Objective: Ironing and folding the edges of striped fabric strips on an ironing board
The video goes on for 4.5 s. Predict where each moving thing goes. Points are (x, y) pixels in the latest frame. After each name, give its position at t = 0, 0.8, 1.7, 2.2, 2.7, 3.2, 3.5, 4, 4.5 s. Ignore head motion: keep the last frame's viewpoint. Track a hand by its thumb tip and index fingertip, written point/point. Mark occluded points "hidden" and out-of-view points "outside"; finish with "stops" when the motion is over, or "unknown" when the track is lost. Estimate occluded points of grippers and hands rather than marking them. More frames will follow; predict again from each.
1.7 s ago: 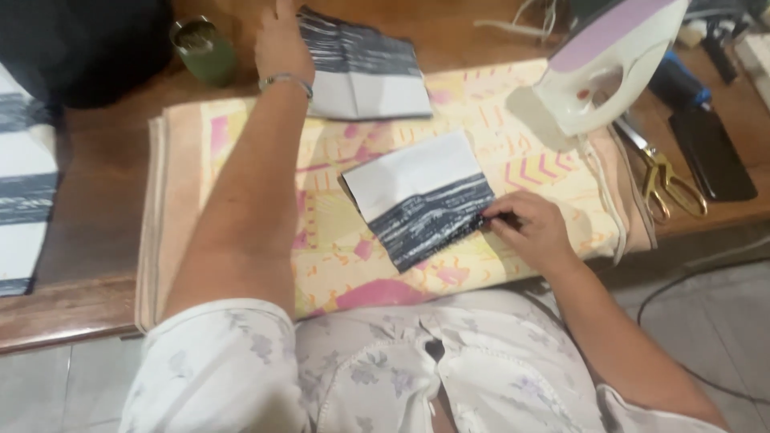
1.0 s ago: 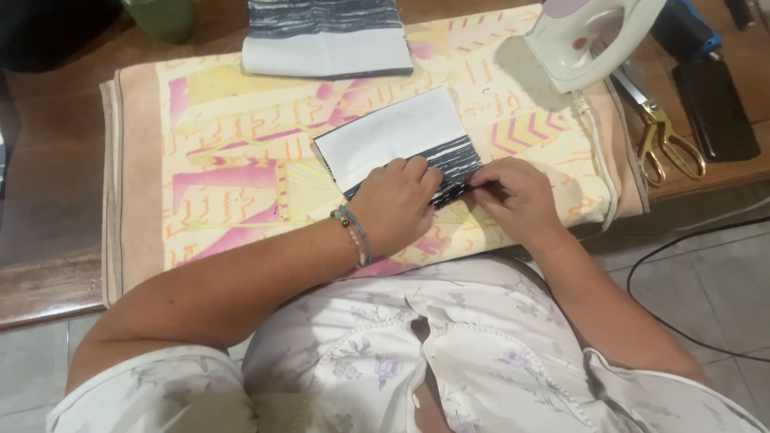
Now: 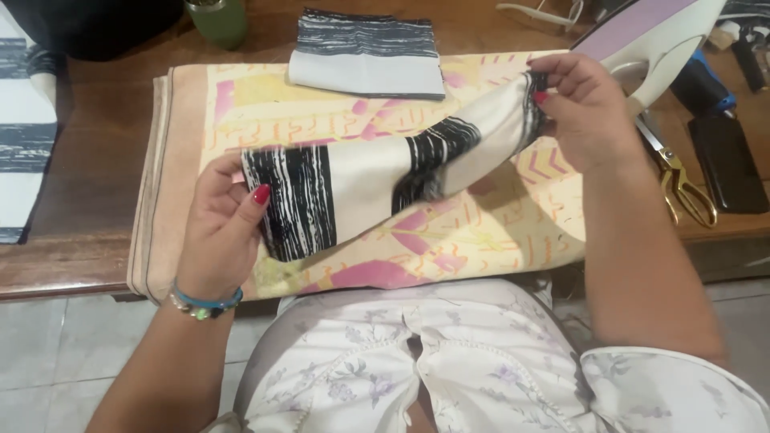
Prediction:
narrow black-and-white striped fabric strip: (391, 174) (415, 188) (423, 187) (423, 195) (421, 189) (420, 193) (409, 194) (423, 192) (423, 190)
white and lilac clothes iron: (644, 48) (644, 48) (571, 90) (501, 108) (531, 180) (487, 100) (451, 150) (467, 128) (333, 166)
left hand: (266, 192)/(253, 158) (320, 181)/(322, 142) (319, 165)/(330, 151) (317, 161)/(331, 150) (318, 159)/(331, 149) (313, 157)/(324, 148) (311, 166)/(325, 153) (313, 162)/(325, 155) (281, 82)/(275, 104)
right hand: (536, 97)/(532, 72) (527, 134)/(520, 117) (603, 101)/(636, 104) (504, 77)/(553, 73) (555, 168)/(598, 162) (491, 74)/(536, 81) (474, 154)/(505, 161) (489, 112)/(531, 109) (343, 160)/(376, 142)

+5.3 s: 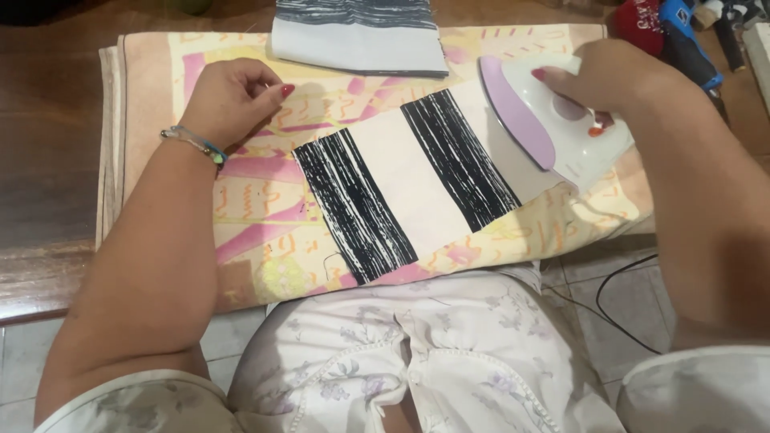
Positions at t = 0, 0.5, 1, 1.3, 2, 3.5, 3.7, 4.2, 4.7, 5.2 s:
narrow black-and-white striped fabric strip: (431, 178) (431, 178) (430, 176) (440, 173) (155, 119) (115, 135) stops
wide black-and-white striped fabric strip: (357, 32) (357, 32) (357, 32) (357, 32) (357, 32) (418, 188) (423, 240) (429, 163) (407, 162) (409, 159)
white and lilac clothes iron: (556, 118) (598, 167) (553, 100) (582, 86) (591, 87) (703, 95) (703, 95) (703, 95) (703, 95) (606, 88)
left hand: (288, 87)/(280, 98) (293, 97)/(289, 103) (341, 132)/(317, 127) (371, 168)/(344, 151) (84, 37)/(65, 20) (387, 247)/(405, 236) (335, 237)/(360, 226) (314, 160)/(318, 126) (299, 104)/(290, 68) (303, 109)/(297, 80)
right hand: (541, 70)/(582, 69) (572, 123)/(613, 114) (538, 54)/(580, 61) (565, 33)/(605, 82) (578, 34)/(619, 84) (444, 186)/(431, 172) (492, 176)/(489, 160) outside (537, 24)/outside (581, 81)/(600, 49)

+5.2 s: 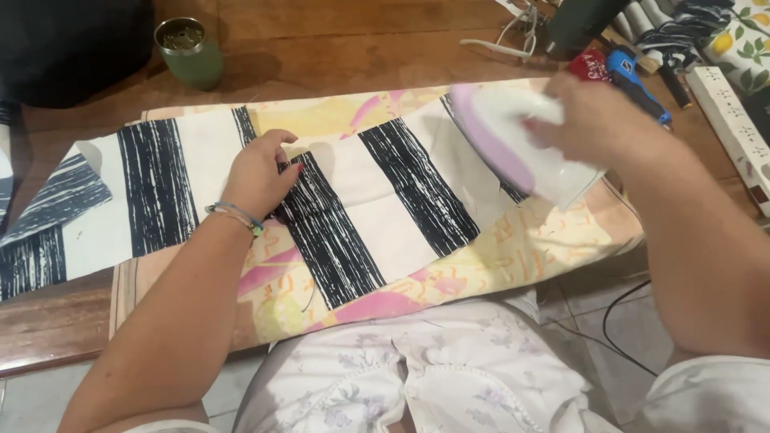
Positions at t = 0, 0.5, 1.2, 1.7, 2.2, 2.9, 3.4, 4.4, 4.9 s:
wide black-and-white striped fabric strip: (395, 202) (393, 205) (384, 205) (380, 204) (389, 207) (392, 205) (384, 194) (385, 189) (400, 201)
white and lilac clothes iron: (527, 142) (483, 130) (513, 163) (494, 199) (461, 144) (473, 114) (448, 225) (386, 244) (495, 146)
right hand: (530, 131)/(545, 104) (469, 102)/(500, 97) (493, 153)/(505, 143) (482, 192)/(493, 173) (443, 128)/(469, 117) (451, 89)/(493, 107) (438, 227)/(452, 208) (380, 237)/(398, 214) (482, 114)/(521, 127)

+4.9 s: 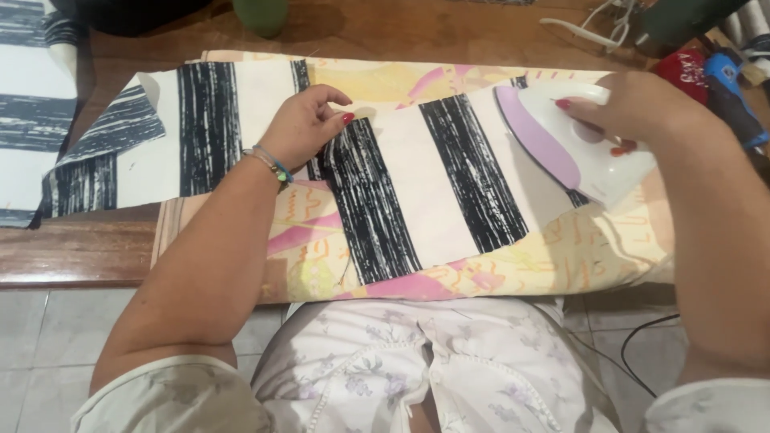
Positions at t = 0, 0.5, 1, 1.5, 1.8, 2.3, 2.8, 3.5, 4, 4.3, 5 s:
wide black-and-white striped fabric strip: (445, 183) (443, 187) (447, 214) (452, 169) (445, 182) (455, 181) (462, 181) (449, 182) (456, 167) (456, 139) (452, 141)
white and lilac clothes iron: (571, 138) (499, 133) (440, 166) (441, 236) (499, 192) (564, 122) (574, 130) (677, 145) (677, 145) (677, 145) (654, 125)
left hand: (347, 118)/(349, 108) (347, 117)/(349, 107) (350, 112)/(349, 105) (346, 116)/(345, 102) (346, 119)/(347, 106) (350, 116)/(350, 108) (348, 116)/(351, 108) (344, 128)/(346, 107) (355, 120)/(356, 98) (348, 99)/(350, 69) (355, 107)/(353, 98)
right hand: (558, 101)/(600, 122) (479, 108)/(527, 119) (425, 152)/(445, 146) (442, 235)/(453, 210) (494, 170)/(517, 155) (558, 77)/(602, 108) (599, 100)/(578, 74) (578, 108)/(584, 102) (552, 78)/(554, 71) (530, 49)/(547, 17) (648, 96)/(701, 73)

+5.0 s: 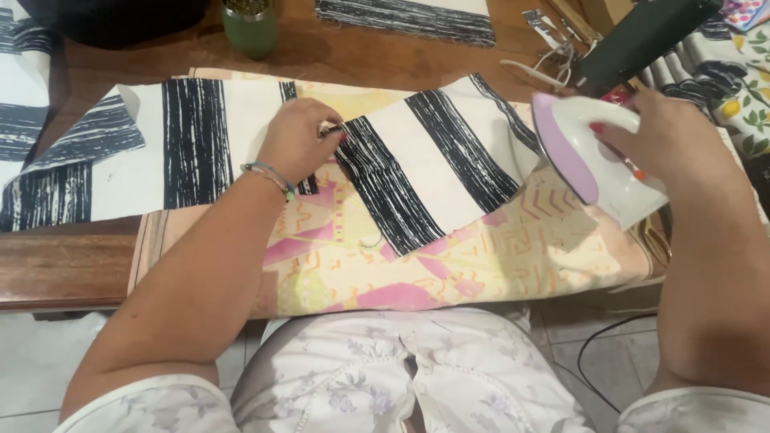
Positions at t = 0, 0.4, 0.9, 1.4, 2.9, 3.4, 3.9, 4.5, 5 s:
white and lilac clothes iron: (599, 154) (470, 151) (400, 151) (421, 188) (403, 207) (515, 157) (451, 144) (432, 225) (573, 164)
left hand: (342, 131)/(339, 123) (322, 114)/(323, 113) (304, 104)/(307, 109) (307, 100)/(306, 111) (287, 80)/(301, 109) (298, 87)/(303, 111) (304, 86)/(300, 96) (301, 93)/(291, 74) (302, 96)/(293, 73)
right hand: (595, 130)/(631, 114) (455, 129)/(481, 115) (377, 128)/(404, 116) (404, 169)/(434, 147) (405, 193)/(415, 167) (507, 137)/(523, 120) (437, 128)/(464, 115) (430, 220)/(435, 190) (560, 146)/(585, 136)

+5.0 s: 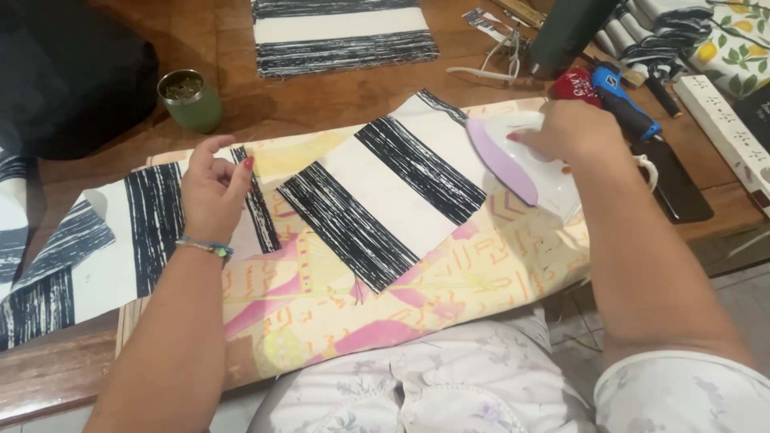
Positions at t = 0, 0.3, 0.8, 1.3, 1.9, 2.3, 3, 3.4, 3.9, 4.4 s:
white and lilac clothes iron: (529, 160) (528, 157) (515, 148) (512, 148) (512, 148) (518, 144) (562, 94) (553, 99) stops
left hand: (247, 159)/(234, 141) (251, 164)/(235, 137) (250, 168)/(246, 150) (253, 168)/(260, 169) (255, 168)/(260, 165) (257, 168)/(262, 166) (263, 176)/(264, 168) (47, 159)/(48, 164) (175, 149)/(188, 154) (233, 166)/(236, 130)
right hand: (510, 146)/(537, 128) (508, 131)/(548, 148) (493, 118)/(535, 130) (497, 117)/(534, 137) (496, 119)/(535, 121) (513, 120)/(547, 109) (553, 131)/(575, 117) (556, 124)/(579, 109) (574, 134)/(600, 133) (496, 195)/(502, 194)

